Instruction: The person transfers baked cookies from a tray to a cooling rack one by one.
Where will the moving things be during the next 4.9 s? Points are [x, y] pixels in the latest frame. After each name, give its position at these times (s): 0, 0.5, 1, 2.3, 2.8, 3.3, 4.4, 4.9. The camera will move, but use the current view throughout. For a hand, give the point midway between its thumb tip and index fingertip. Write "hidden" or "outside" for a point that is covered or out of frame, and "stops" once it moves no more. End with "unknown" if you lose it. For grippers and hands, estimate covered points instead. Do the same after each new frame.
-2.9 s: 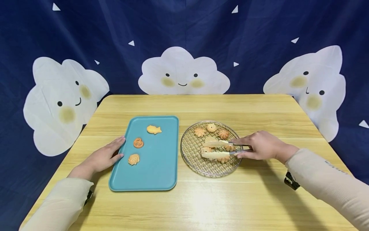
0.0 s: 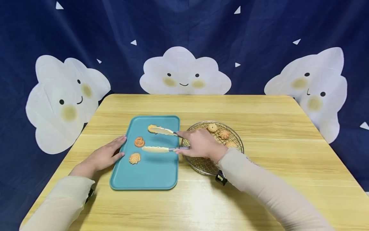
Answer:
metal tongs with cream tips: [170, 142] [161, 149] [156, 155] [160, 149] [172, 144] [186, 144] [217, 152] [229, 154]
ridged swirl cookie: [134, 158] [134, 158] [134, 158] [138, 149] [148, 142] [162, 143] [192, 153] [205, 157]
right hand: [175, 143] [165, 150] [159, 156] [165, 151] [177, 146] [193, 146] [223, 153] [236, 154]

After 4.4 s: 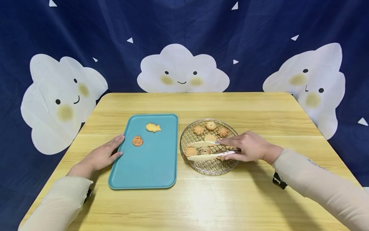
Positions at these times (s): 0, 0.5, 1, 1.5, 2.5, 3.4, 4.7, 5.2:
metal tongs with cream tips: [216, 150] [228, 152] [233, 154] [232, 154] [208, 144] [181, 135] [168, 127] [167, 127]
ridged swirl cookie: [191, 152] [204, 155] [209, 159] [205, 161] stops
right hand: [222, 151] [235, 152] [240, 154] [237, 154] [213, 144] [187, 135] [170, 128] [169, 130]

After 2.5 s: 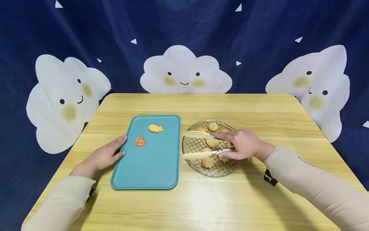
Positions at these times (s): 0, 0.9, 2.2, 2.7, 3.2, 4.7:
metal tongs with cream tips: [210, 145] [184, 136] [170, 128] [169, 128] [170, 128] [197, 131]
fish-shaped cookie: [155, 128] [155, 128] [155, 128] [155, 128] [156, 127] [180, 129]
right hand: [216, 146] [190, 136] [172, 129] [171, 130] [172, 130] [203, 134]

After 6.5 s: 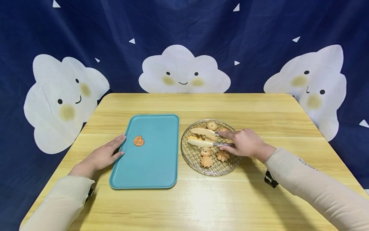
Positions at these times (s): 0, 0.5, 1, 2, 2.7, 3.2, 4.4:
metal tongs with cream tips: [213, 139] [208, 136] [194, 136] [166, 138] [156, 141] [154, 141] [168, 136]
pretzel-shaped cookie: [138, 141] [138, 141] [138, 141] [138, 141] [138, 141] [138, 141] [149, 134]
right hand: [219, 141] [213, 138] [200, 136] [170, 137] [159, 142] [157, 143] [172, 138]

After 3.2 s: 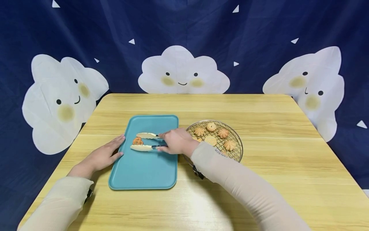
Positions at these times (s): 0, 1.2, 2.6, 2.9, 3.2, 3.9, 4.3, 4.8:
metal tongs with cream tips: [154, 142] [168, 136] [206, 143] [211, 145] [213, 146] [214, 147] [211, 143] [213, 132]
pretzel-shaped cookie: [138, 141] [149, 135] [184, 143] [188, 147] [190, 150] [192, 152] stops
right hand: [156, 143] [171, 138] [212, 144] [216, 146] [218, 147] [218, 147] [216, 143] [218, 134]

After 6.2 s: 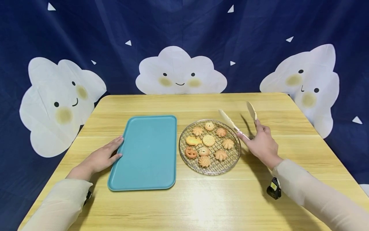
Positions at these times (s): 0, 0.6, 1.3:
metal tongs with cream tips: [246, 124] [257, 132] [257, 137]
right hand: [249, 125] [261, 134] [261, 140]

